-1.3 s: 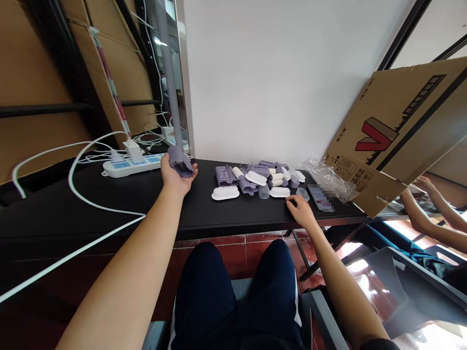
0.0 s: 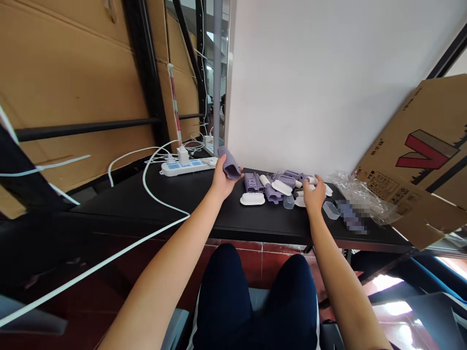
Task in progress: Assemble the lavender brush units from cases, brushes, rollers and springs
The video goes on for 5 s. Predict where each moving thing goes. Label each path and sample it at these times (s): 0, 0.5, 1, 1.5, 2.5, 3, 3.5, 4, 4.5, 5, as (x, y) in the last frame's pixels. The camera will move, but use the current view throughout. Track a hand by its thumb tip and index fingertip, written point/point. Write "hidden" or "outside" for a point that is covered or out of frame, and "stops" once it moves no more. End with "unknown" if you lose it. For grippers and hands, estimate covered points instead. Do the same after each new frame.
lavender perforated case: (229, 164) (255, 233) (273, 209) (280, 172) (277, 181) (270, 172) stops
white ribbed roller: (312, 183) (308, 229) (303, 203) (295, 159) (288, 170) (284, 173) stops
left hand: (224, 154)/(236, 159) (251, 222)/(254, 202) (282, 218)/(274, 188) (286, 180)/(279, 157) (278, 191)/(276, 161) (267, 176)/(277, 162) (263, 177)/(273, 164) (267, 179)/(274, 162) stops
right hand: (307, 180)/(314, 176) (317, 223)/(299, 227) (309, 205)/(304, 194) (299, 160)/(291, 155) (290, 179)/(292, 167) (285, 180)/(283, 172) (283, 171)/(279, 168) (284, 171)/(285, 165) stops

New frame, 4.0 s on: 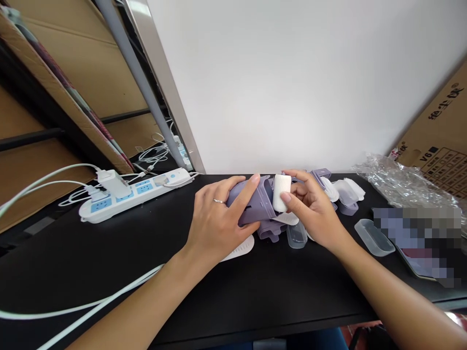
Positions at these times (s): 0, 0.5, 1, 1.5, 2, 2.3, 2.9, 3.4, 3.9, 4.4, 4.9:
lavender perforated case: (252, 201) (255, 203) (252, 202) (250, 203) (251, 203) (253, 205) (242, 207) (240, 200) (243, 202) (258, 218) (256, 217)
white ribbed roller: (282, 193) (279, 194) (278, 193) (276, 194) (277, 194) (276, 196) (259, 195) (253, 180) (261, 187) (283, 212) (282, 210)
clear plastic cap: (297, 235) (297, 235) (297, 235) (297, 235) (297, 235) (297, 235) (297, 235) (297, 235) (311, 232) (297, 203) (282, 209)
left hand: (250, 207)/(257, 178) (252, 210)/(257, 179) (251, 208)/(255, 178) (249, 206)/(255, 176) (254, 209)/(261, 174) (253, 211)/(262, 178) (260, 226)/(236, 172) (256, 208)/(234, 162) (258, 214)/(244, 166) (259, 229)/(264, 185) (260, 229)/(264, 186)
right hand: (280, 194)/(280, 176) (279, 198)/(274, 172) (278, 199)/(274, 175) (276, 200)/(268, 181) (280, 203)/(269, 180) (277, 206)/(268, 182) (321, 176)/(325, 183) (302, 240)/(312, 223) (319, 239)/(322, 224) (305, 231)/(308, 201) (293, 234)/(285, 184)

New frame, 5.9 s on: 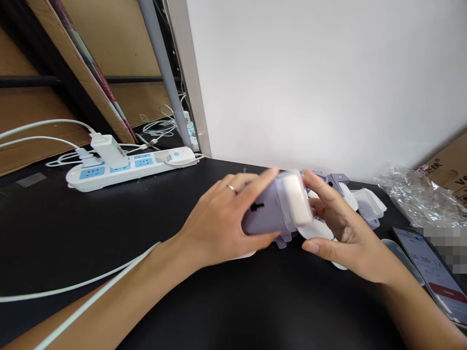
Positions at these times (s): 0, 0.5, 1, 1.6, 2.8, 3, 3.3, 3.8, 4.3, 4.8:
lavender perforated case: (264, 208) (202, 171) (200, 192) (198, 173) (243, 207) (264, 246) (267, 238) (259, 237) (263, 257) (259, 265)
white ribbed roller: (296, 199) hidden hidden (208, 145) (261, 160) (276, 187) (269, 184) (264, 179) (276, 186) (278, 186)
clear plastic cap: (296, 199) (207, 140) (211, 169) (208, 144) (262, 159) (277, 186) (269, 182) (263, 178) (275, 185) (277, 184)
white oval brush: (317, 230) (317, 230) (317, 230) (317, 230) (321, 210) (325, 229) (312, 243) (294, 239) (299, 267) (297, 265)
left hand: (271, 225)/(274, 169) (213, 152)/(201, 143) (219, 179)/(200, 161) (222, 166)/(207, 155) (237, 161)/(276, 188) (262, 190)/(296, 226) (261, 191)/(292, 202) (266, 189)/(281, 186) (270, 200)/(283, 192) (266, 211)/(284, 199)
right hand: (302, 237)/(308, 174) (308, 206)/(299, 196) (309, 205)/(301, 193) (310, 215)/(311, 224) (316, 223)/(319, 215) (303, 243)/(329, 249) (296, 264)/(318, 245) (293, 291)/(304, 237) (277, 337)/(303, 228) (272, 346)/(303, 208)

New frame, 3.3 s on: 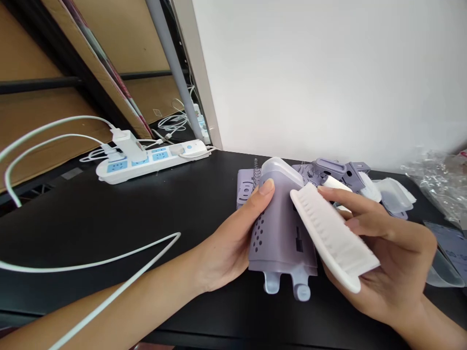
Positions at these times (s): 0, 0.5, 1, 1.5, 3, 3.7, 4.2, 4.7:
lavender perforated case: (281, 228) (269, 227) (274, 243) hidden hidden (227, 177) (229, 177) (209, 179)
white ribbed roller: (282, 172) (277, 167) (290, 174) (292, 174) hidden hidden hidden hidden
clear plastic cap: (282, 169) (276, 165) (290, 172) (293, 171) hidden hidden hidden (218, 145)
white oval brush: (333, 235) (312, 231) (320, 261) (317, 258) hidden (223, 148) (223, 148) (210, 167)
left hand: (274, 180)/(308, 191) (280, 176)/(295, 174) (285, 188)/(297, 181) (281, 200)/(298, 188) unknown
right hand: (313, 257)/(341, 238) (311, 285)/(325, 229) (295, 330)/(324, 219) (290, 338)/(324, 196) (347, 202)/(355, 165) (326, 206)/(343, 218) (324, 201)/(325, 198) (315, 208)/(315, 198)

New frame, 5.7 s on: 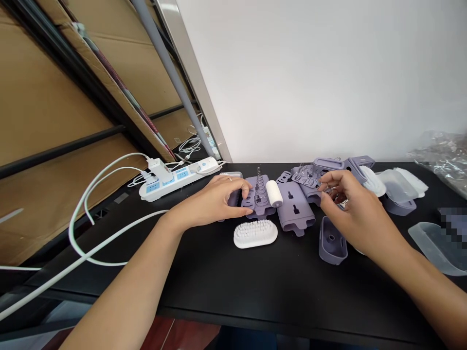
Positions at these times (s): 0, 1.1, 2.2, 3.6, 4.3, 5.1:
small lavender slotted plate: (249, 198) (281, 195) (281, 197) (284, 198) (283, 198) (289, 205)
metal coil spring: (334, 193) (299, 201) (298, 202) (302, 202) (300, 203) (325, 279)
left hand: (252, 212)/(241, 202) (277, 201)/(284, 195) (276, 203)/(283, 198) (280, 207)/(287, 201) (277, 207)/(285, 201) (274, 209)/(283, 206)
right hand: (323, 196)/(320, 185) (295, 212)/(297, 206) (293, 211)/(296, 216) (296, 204)/(299, 217) (295, 205)/(298, 218) (313, 199)/(311, 199)

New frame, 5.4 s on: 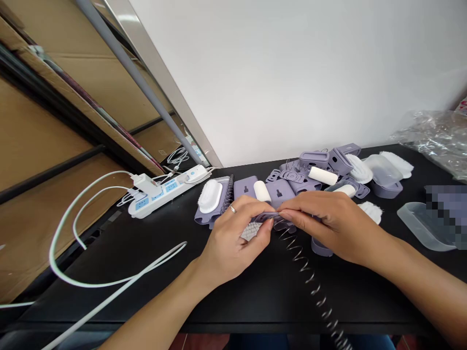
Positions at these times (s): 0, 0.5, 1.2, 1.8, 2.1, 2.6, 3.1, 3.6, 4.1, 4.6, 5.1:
small lavender slotted plate: (271, 215) (274, 214) (270, 209) (273, 215) (275, 214) (276, 208) (272, 209) (274, 207) stops
metal coil spring: (311, 282) (290, 285) (269, 271) (281, 276) (274, 276) (281, 271) (282, 276) (308, 275) (307, 274) (316, 271) (312, 272)
left hand: (265, 219)/(276, 216) (265, 218)/(279, 212) (271, 211)/(273, 206) (272, 213)/(275, 204) (270, 213)/(276, 202) (272, 209)/(278, 205) (269, 203)/(266, 208) (269, 204)/(270, 201) (269, 207)/(273, 197) (267, 209)/(273, 200) (271, 213)/(276, 200)
right hand: (284, 213)/(275, 221) (287, 218)/(285, 228) (280, 212)/(279, 225) (278, 213)/(286, 228) (279, 210)/(288, 227) (277, 206)/(280, 217) (288, 210)/(270, 185) (284, 216)/(265, 197) (281, 218)/(270, 201) (280, 220)/(277, 206) (281, 219)/(284, 216)

